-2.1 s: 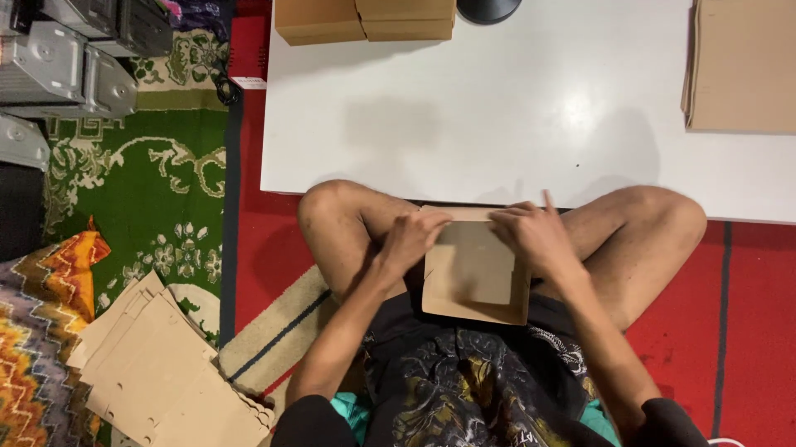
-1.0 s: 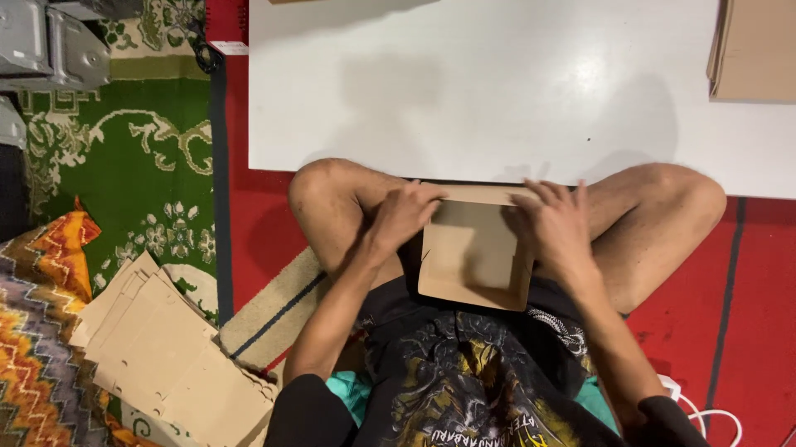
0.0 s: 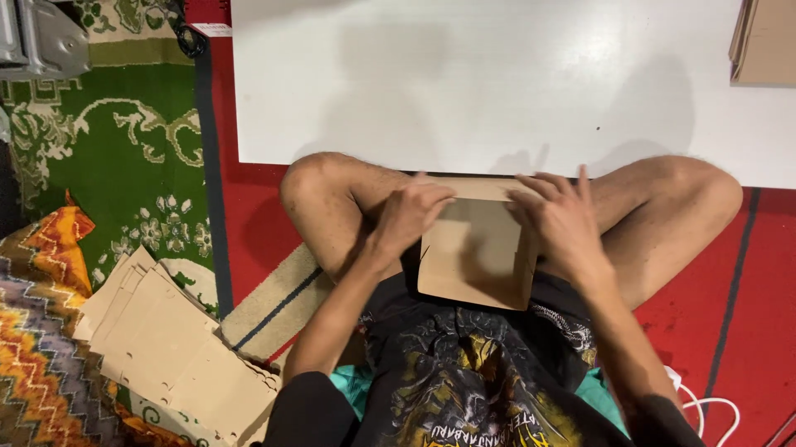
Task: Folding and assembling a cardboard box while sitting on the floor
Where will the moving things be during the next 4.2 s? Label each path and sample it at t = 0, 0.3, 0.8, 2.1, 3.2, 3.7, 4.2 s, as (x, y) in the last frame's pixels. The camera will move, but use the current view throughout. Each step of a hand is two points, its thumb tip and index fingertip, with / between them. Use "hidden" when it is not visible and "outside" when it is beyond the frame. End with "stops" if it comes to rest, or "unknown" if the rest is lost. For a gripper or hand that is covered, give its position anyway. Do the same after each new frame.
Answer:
left hand: (452, 203)/(458, 198) (467, 201)/(477, 196) (476, 202)/(483, 196) (435, 194)/(433, 191) (475, 201)/(480, 198) (484, 197)/(487, 194) (456, 204)/(460, 199)
right hand: (511, 207)/(511, 197) (493, 206)/(490, 196) (491, 208)/(485, 197) (538, 205)/(542, 193) (484, 202)/(485, 194) (489, 209)/(490, 199) (499, 205)/(496, 193)

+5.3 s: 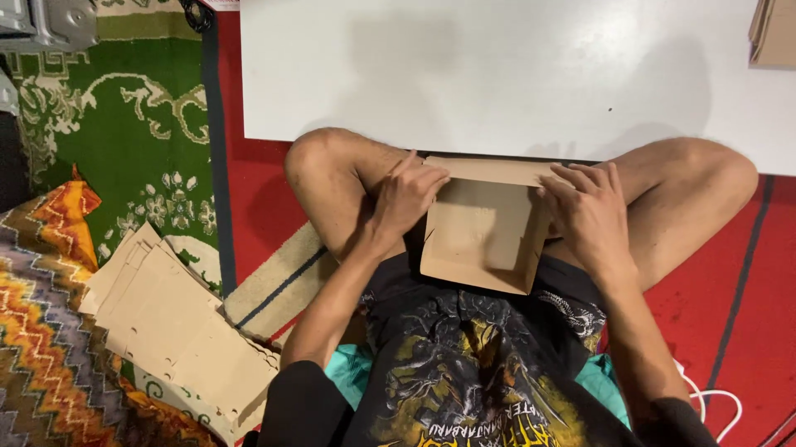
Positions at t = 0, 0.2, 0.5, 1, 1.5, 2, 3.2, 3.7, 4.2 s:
brown cardboard box: (485, 226) (479, 230) (482, 226) (482, 229) (480, 229) (481, 232) (495, 231) (504, 232) (506, 233)
left hand: (446, 181)/(448, 178) (477, 192)/(480, 186) (455, 182)/(457, 177) (468, 186)/(474, 182) (485, 189)/(492, 185) (484, 190)/(490, 190) (459, 185)/(467, 185) (464, 189)/(472, 187) (463, 190)/(469, 190)
right hand: (542, 192)/(542, 180) (485, 190)/(485, 182) (530, 189)/(524, 180) (514, 191)/(510, 185) (500, 190)/(498, 183) (494, 191)/(493, 185) (483, 190)/(475, 179) (516, 188)/(515, 179) (556, 191)/(552, 181)

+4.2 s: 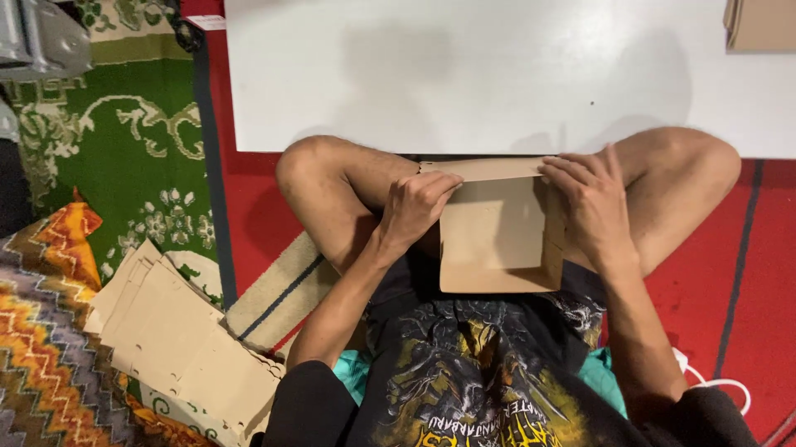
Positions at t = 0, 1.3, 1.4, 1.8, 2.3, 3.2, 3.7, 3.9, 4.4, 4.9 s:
brown cardboard box: (499, 227) (471, 233) (466, 237) (469, 232) (461, 232) (458, 233) (455, 233) (453, 231) (452, 230) (485, 232)
left hand: (454, 186)/(460, 186) (453, 193)/(454, 193) (455, 195)/(457, 195) (449, 198)/(452, 199) (448, 198)/(450, 196) (444, 200)/(445, 200) (438, 198)/(440, 200) (441, 198)/(441, 198) (430, 194)/(431, 195) (440, 203)/(450, 186)
right hand: (548, 183)/(543, 173) (499, 187)/(491, 176) (474, 201)/(462, 188) (497, 184)/(483, 176) (482, 188)/(473, 177) (508, 188)/(496, 179) (473, 194)/(470, 189) (534, 184)/(529, 180) (513, 185)/(504, 176) (527, 211)/(516, 194)

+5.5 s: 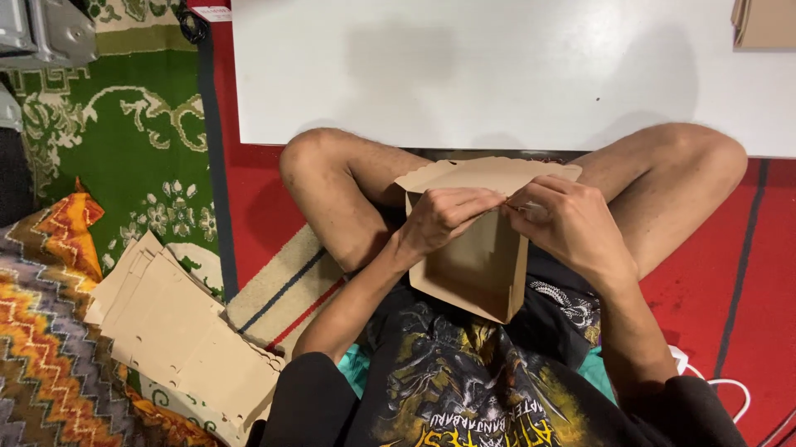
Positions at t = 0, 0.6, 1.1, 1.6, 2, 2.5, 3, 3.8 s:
brown cardboard box: (476, 241) (481, 238) (481, 234) (488, 235) (484, 234) (483, 235) (492, 234) (486, 237)
left hand: (492, 207)/(505, 202) (460, 192)/(474, 195) (434, 188)/(441, 179) (439, 193)/(444, 187) (502, 205)/(512, 194) (481, 199)/(481, 198) (444, 190)/(449, 181) (502, 205)/(521, 198)
right hand: (514, 214)/(520, 210) (514, 213)/(523, 204) (525, 204)/(530, 200) (531, 205)/(535, 202) (520, 204)/(527, 199) (514, 207)/(522, 202) (535, 201)/(543, 199) (531, 210)/(541, 202)

